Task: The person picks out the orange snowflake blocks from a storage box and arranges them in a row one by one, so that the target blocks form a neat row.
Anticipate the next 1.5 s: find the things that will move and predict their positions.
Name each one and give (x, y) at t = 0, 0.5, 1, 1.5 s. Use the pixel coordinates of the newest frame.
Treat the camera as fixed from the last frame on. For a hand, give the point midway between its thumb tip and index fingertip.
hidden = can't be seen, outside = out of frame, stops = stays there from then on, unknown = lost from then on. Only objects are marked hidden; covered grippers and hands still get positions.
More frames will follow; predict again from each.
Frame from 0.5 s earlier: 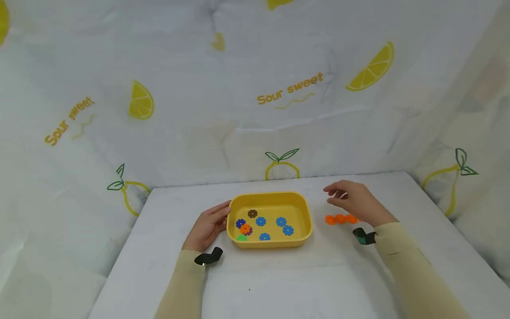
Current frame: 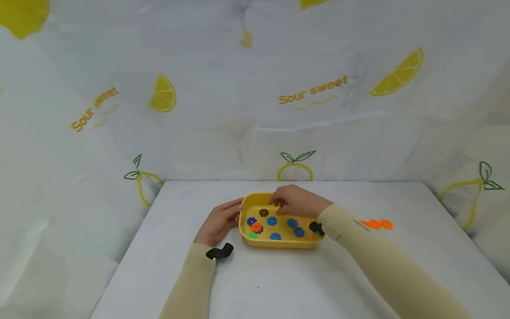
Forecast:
right hand: (279, 211) (259, 226) stops

